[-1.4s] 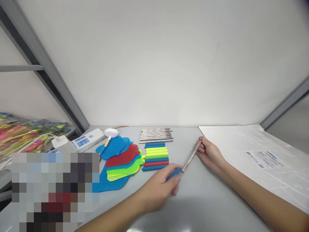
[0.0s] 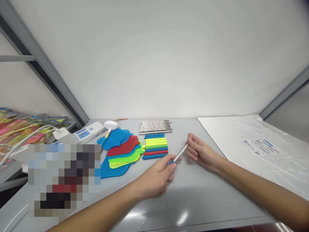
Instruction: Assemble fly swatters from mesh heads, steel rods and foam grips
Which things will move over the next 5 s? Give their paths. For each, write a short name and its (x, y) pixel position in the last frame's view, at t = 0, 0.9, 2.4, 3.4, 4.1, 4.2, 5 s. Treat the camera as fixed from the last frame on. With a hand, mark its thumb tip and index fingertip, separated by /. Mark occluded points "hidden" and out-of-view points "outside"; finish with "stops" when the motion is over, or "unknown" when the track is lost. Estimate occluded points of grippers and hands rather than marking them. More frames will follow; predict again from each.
blue foam grip: (170, 163) (156, 192) (153, 192) (155, 175) (147, 186) (145, 189) (145, 197)
telescopic steel rod: (181, 153) (166, 153) (170, 161) (172, 148) (173, 151) (173, 153) (164, 171)
blue mesh swatter head: (112, 139) (112, 139) (126, 142) (189, 129) (188, 131) (187, 132) (186, 138)
left hand: (177, 162)/(180, 160) (171, 159)/(171, 160) (174, 165)/(177, 166) (169, 150)/(170, 165) (171, 152)/(174, 167) (171, 154)/(172, 167) (174, 158)/(181, 169)
right hand: (189, 138)/(191, 145) (135, 136)/(136, 133) (140, 143)/(138, 146) (187, 134)/(186, 143) (185, 139)/(185, 148) (184, 141)/(184, 151) (179, 151)/(184, 162)

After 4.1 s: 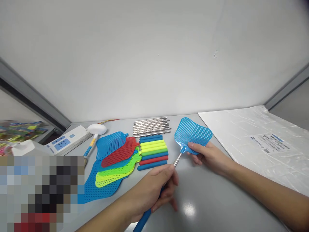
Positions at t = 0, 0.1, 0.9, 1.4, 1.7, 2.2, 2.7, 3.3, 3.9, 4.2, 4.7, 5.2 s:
blue foam grip: (143, 220) (142, 224) outside (154, 228) (170, 192) outside (151, 225) (141, 230) (134, 229) outside outside outside
telescopic steel rod: (176, 162) (175, 164) (165, 193) (175, 179) (189, 153) (172, 192) (173, 179) (181, 164) (190, 155) (190, 156) (183, 166) (189, 161)
blue mesh swatter head: (193, 135) (191, 137) (190, 147) (197, 143) (206, 126) (197, 150) (198, 139) (220, 121) (250, 104) (243, 106) (243, 115) (245, 110)
left hand: (173, 164)/(178, 184) (173, 166)/(175, 184) (178, 172)/(188, 188) (180, 172)/(190, 191) (180, 175)/(189, 190) (179, 173)/(187, 194) (178, 166)/(178, 185) (177, 165)/(182, 189) (178, 168)/(176, 190) (177, 170)/(179, 194) (180, 170)/(175, 192) (182, 175)/(178, 194)
right hand: (189, 144)/(189, 155) (187, 147)/(188, 159) (183, 161)/(190, 173) (183, 155)/(190, 167) (195, 135)/(195, 144) (181, 165)/(187, 176) (187, 151)/(190, 155) (181, 158)/(186, 168) (200, 132)/(206, 143) (196, 136)/(201, 150) (186, 155)/(190, 170) (212, 121)/(206, 138)

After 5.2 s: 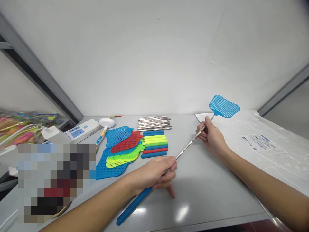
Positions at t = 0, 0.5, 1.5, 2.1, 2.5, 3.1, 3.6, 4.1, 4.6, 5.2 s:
blue foam grip: (134, 206) (133, 199) (134, 202) (134, 203) (134, 198) (121, 198) hidden hidden hidden (59, 203)
telescopic steel rod: (184, 149) (188, 145) (193, 142) (193, 140) (196, 136) (203, 143) (212, 129) (213, 118) (212, 109) (233, 166)
blue mesh swatter head: (224, 106) (235, 100) (246, 93) (246, 88) (261, 79) (292, 85) outside outside outside hidden
left hand: (178, 158)/(174, 171) (178, 155)/(172, 171) (177, 155)/(173, 171) (177, 154)/(174, 172) (177, 153)/(171, 170) (177, 162)/(167, 179) (165, 156)/(162, 167) (142, 148)/(143, 149) unknown
right hand: (206, 118)/(200, 132) (187, 136)/(198, 153) (191, 132)/(203, 143) (187, 142)/(193, 151) (198, 127)/(208, 137) (187, 144)/(196, 157) (214, 118)/(224, 130) (228, 104)/(228, 117) (234, 101)/(228, 108) (236, 147)/(225, 154)

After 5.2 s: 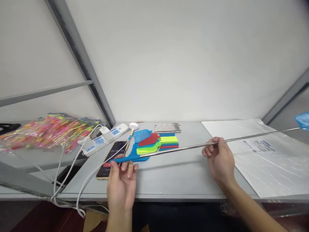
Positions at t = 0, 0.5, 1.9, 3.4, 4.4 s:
blue foam grip: (125, 159) (112, 174) (125, 162) (136, 154) (166, 154)
telescopic steel rod: (212, 143) (193, 154) (191, 156) (168, 154) (189, 152)
blue mesh swatter head: (303, 121) (252, 131) hidden (208, 151) (219, 149)
left hand: (112, 160)/(120, 155) (105, 177)/(114, 172) (120, 163)/(127, 162) (130, 156)/(137, 155) (162, 158)/(160, 156)
right hand: (220, 137)/(214, 142) (205, 151)/(197, 156) (226, 153)/(219, 157) (209, 153)/(207, 157) (215, 152)/(219, 159)

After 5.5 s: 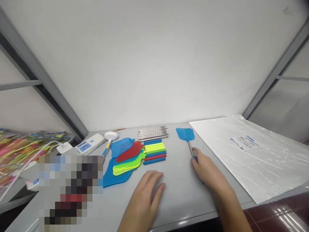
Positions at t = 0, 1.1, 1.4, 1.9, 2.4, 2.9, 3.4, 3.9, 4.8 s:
blue foam grip: (196, 160) (199, 167) stops
blue foam grip: (154, 160) (158, 181) (159, 182) (150, 182) (155, 184) (154, 186) (153, 188) (150, 186) (153, 199)
telescopic steel rod: hidden (154, 139) (154, 138) (196, 144) (191, 162) (186, 165) (174, 171) (176, 170) (181, 182)
left hand: (162, 185)/(165, 176) (154, 187)/(157, 175) (153, 185)/(157, 186) (150, 183)/(152, 186) (153, 188)/(156, 191) (152, 189)/(157, 187) (154, 191)/(158, 186) (122, 177)/(129, 177) (128, 174)/(142, 179)
right hand: (194, 158)/(192, 149) (166, 137)/(165, 138) (168, 134)/(169, 136) (214, 127)/(214, 127) (213, 148)/(210, 147) (209, 151)/(207, 150) (184, 160)/(183, 160) (191, 157)/(188, 168) (187, 163)/(185, 187)

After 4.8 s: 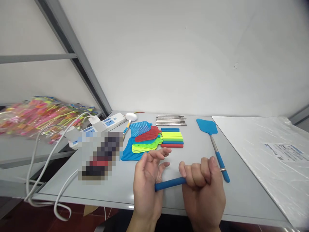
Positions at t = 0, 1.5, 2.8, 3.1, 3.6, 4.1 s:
blue foam grip: (170, 183) hidden hidden outside outside hidden
telescopic steel rod: (203, 175) (225, 185) (211, 179) (173, 189) (155, 180) (166, 160)
left hand: (148, 154)/(160, 161) (189, 197)/(180, 207) (142, 202)/(131, 214) (142, 203)/(136, 211) (124, 209)/(135, 202) (139, 195)/(149, 178)
right hand: (213, 158)/(206, 182) (279, 169)/(260, 166) (235, 171)/(225, 175) (184, 188)/(178, 188) (140, 143)/(139, 131) (127, 147)/(130, 137)

